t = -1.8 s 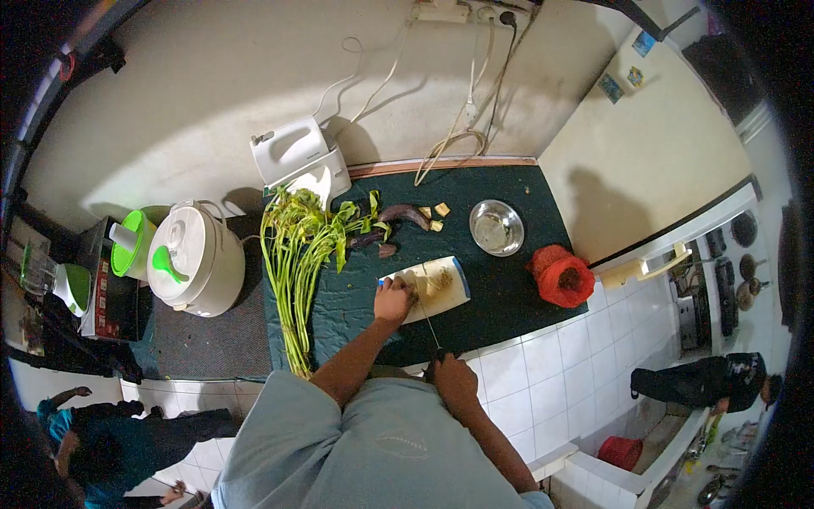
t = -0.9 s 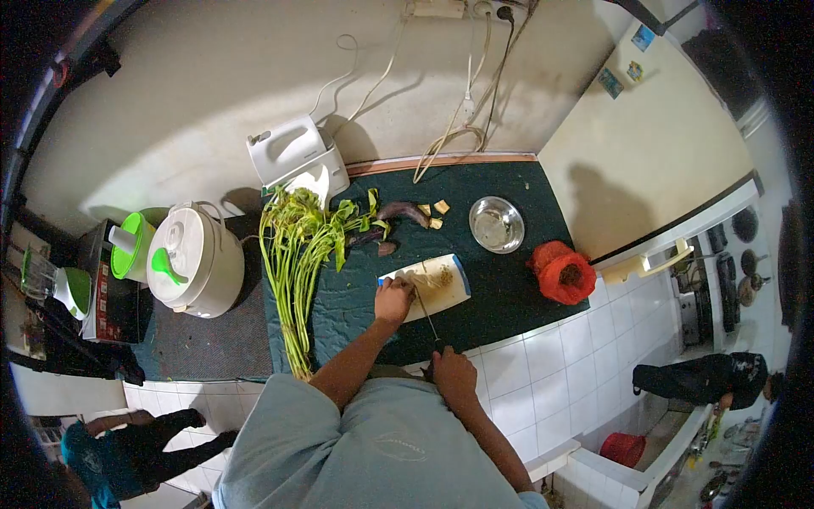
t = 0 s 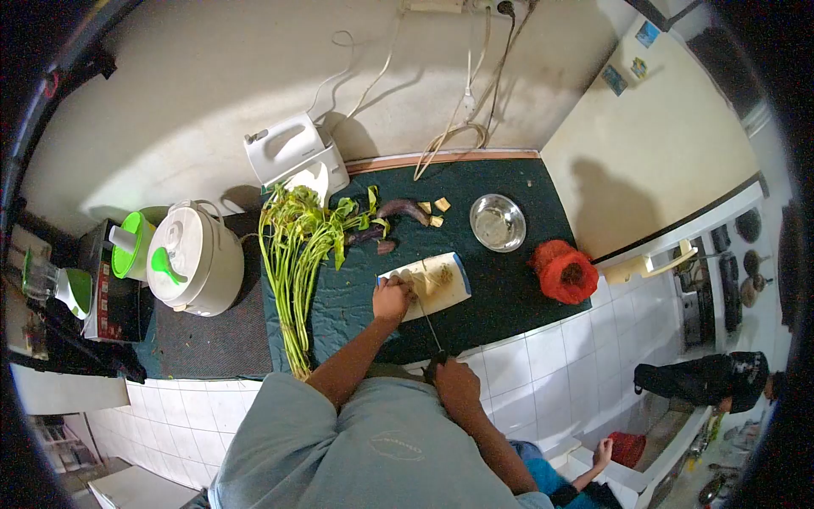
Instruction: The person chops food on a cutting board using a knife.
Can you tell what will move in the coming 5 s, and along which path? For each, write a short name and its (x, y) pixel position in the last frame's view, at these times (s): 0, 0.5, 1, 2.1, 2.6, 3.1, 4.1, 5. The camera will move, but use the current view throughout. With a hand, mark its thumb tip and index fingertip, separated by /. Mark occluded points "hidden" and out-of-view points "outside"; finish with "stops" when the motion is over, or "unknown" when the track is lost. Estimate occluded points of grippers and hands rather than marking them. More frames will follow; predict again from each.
kitchen knife with black handle: (431, 327) (437, 323) (427, 319) (453, 310) (457, 310) (458, 309) (470, 311) (456, 311)
right hand: (436, 367)/(448, 371) (443, 359)/(456, 362) (442, 353)/(451, 358) (470, 333)/(476, 327) (481, 330)/(479, 319) (482, 333)/(481, 328) (490, 339)/(495, 335) (478, 335)/(483, 330)

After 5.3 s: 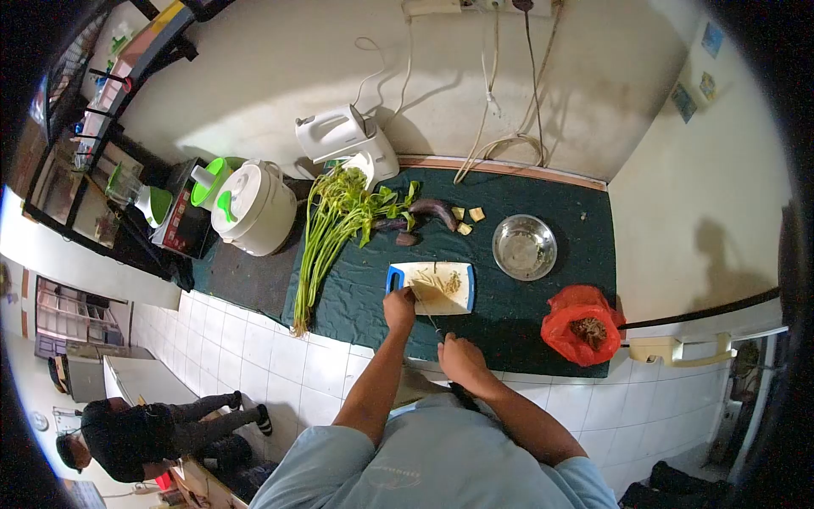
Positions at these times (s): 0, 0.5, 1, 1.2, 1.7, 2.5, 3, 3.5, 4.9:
kitchen knife with black handle: (430, 317) (429, 314) (434, 319) (438, 328) (441, 323) (416, 316) (413, 322) stops
right hand: (442, 346)/(451, 345) (441, 340)/(450, 342) (452, 350)/(456, 347) (464, 366)/(468, 362) (453, 355)/(463, 354) (421, 354)/(435, 357) (411, 354)/(425, 357) (409, 361)/(422, 362) (406, 357)/(419, 362)

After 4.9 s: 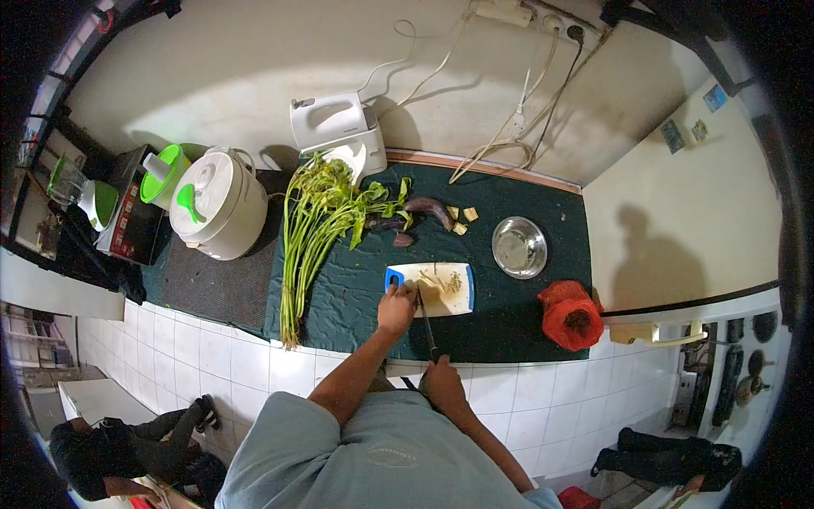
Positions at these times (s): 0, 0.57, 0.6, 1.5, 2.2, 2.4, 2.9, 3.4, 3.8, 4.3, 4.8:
kitchen knife with black handle: (427, 326) (426, 324) (427, 325) (432, 332) (452, 322) (456, 315) (457, 305) (469, 328) (481, 337) (493, 343) (483, 337)
left hand: (415, 303)/(414, 294) (413, 298)/(413, 294) (413, 298)/(412, 294) (415, 299)/(412, 291) (411, 294)/(405, 289) (408, 294)/(404, 287) (411, 296)/(413, 288) (428, 299)/(429, 299) (431, 289)/(434, 284) (429, 291)/(429, 287) (435, 269)/(441, 264)
right hand: (432, 364)/(442, 367) (428, 366)/(439, 364) (427, 367)/(438, 364) (442, 376)/(451, 374) (466, 350)/(478, 349) (472, 342)/(482, 336) (481, 338)/(493, 334) (493, 358)/(500, 344) (503, 370)/(511, 359) (509, 377)/(519, 366) (499, 372)/(509, 363)

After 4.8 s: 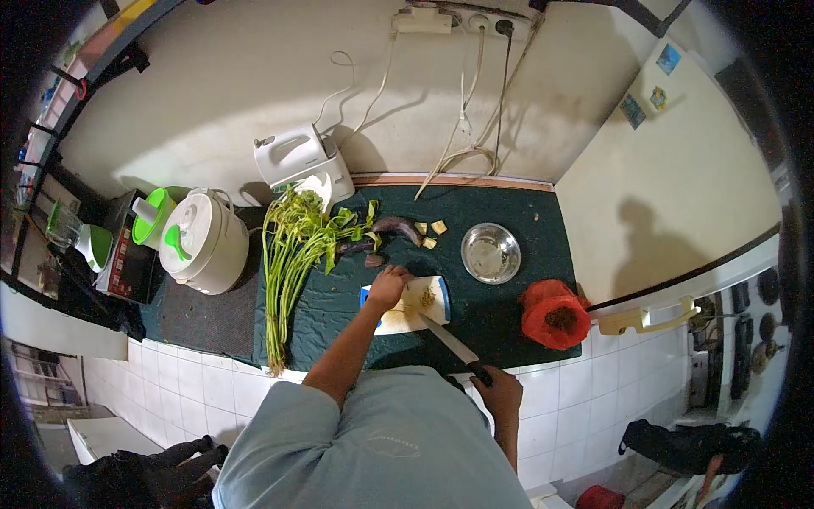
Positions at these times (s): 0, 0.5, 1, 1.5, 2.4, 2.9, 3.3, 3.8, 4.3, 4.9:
kitchen knife with black handle: (455, 345) (443, 348) (456, 331) (455, 329) (447, 321) (427, 325) (423, 315) (421, 309) (420, 308) (418, 299)
left hand: (404, 284)/(410, 279) (406, 289)/(407, 285) (414, 297)/(415, 293) (405, 303)/(402, 297) (419, 307)/(420, 304) (408, 305)/(405, 302) (408, 300)/(405, 297) (411, 304)/(406, 304) (410, 305)/(407, 303) (409, 313)/(410, 308)
right hand: (474, 379)/(486, 369) (460, 378)/(471, 382) (470, 367)/(477, 365) (470, 361)/(480, 361) (456, 354)/(465, 350) (421, 358)/(432, 357) (420, 349)/(428, 347) (422, 344)/(431, 343) (419, 341)/(429, 340) (417, 334)/(429, 334)

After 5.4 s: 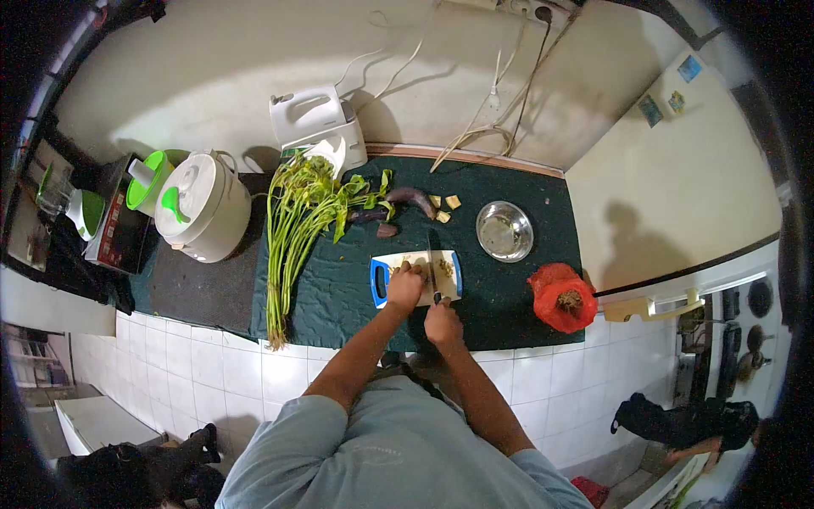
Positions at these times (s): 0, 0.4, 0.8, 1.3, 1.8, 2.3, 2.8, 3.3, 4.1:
kitchen knife with black handle: (434, 270) (432, 271) (430, 272) (431, 269) (429, 269) (429, 276) (449, 281) (451, 286) (458, 281)
left hand: (421, 283)/(421, 279) (421, 283)/(423, 278) (421, 282)/(420, 279) (420, 282)/(419, 277) (420, 282)/(418, 279) (422, 283)/(419, 278) (420, 287)/(422, 284) (418, 288)/(415, 281) (439, 282)/(435, 281)
right hand: (433, 305)/(443, 306) (432, 306)/(441, 306) (430, 310)/(440, 309) (432, 305)/(442, 303) (431, 304)/(441, 301) (431, 313)/(441, 310) (452, 311)/(462, 310) (461, 316)/(467, 314) (465, 310)/(470, 311)

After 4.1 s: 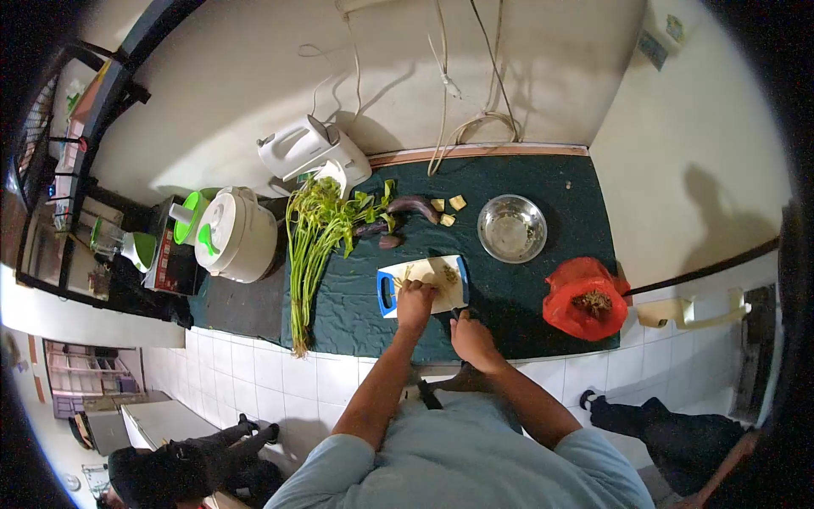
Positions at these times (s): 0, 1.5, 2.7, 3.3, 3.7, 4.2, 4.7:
kitchen knife with black handle: (448, 290) (431, 276) (429, 277) (424, 269) (425, 291) (446, 303) (434, 308)
left hand: (433, 291)/(431, 290) (427, 290)/(425, 290) (425, 284)/(418, 285) (421, 289)/(421, 284) (395, 277)/(394, 274) (401, 270)/(399, 268) (393, 275)/(390, 273)
right hand: (454, 321)/(464, 321) (434, 315)/(446, 313) (436, 312)/(445, 314) (434, 305)/(445, 303) (433, 323)/(445, 322) (449, 343)/(464, 343) (440, 347)/(455, 348)

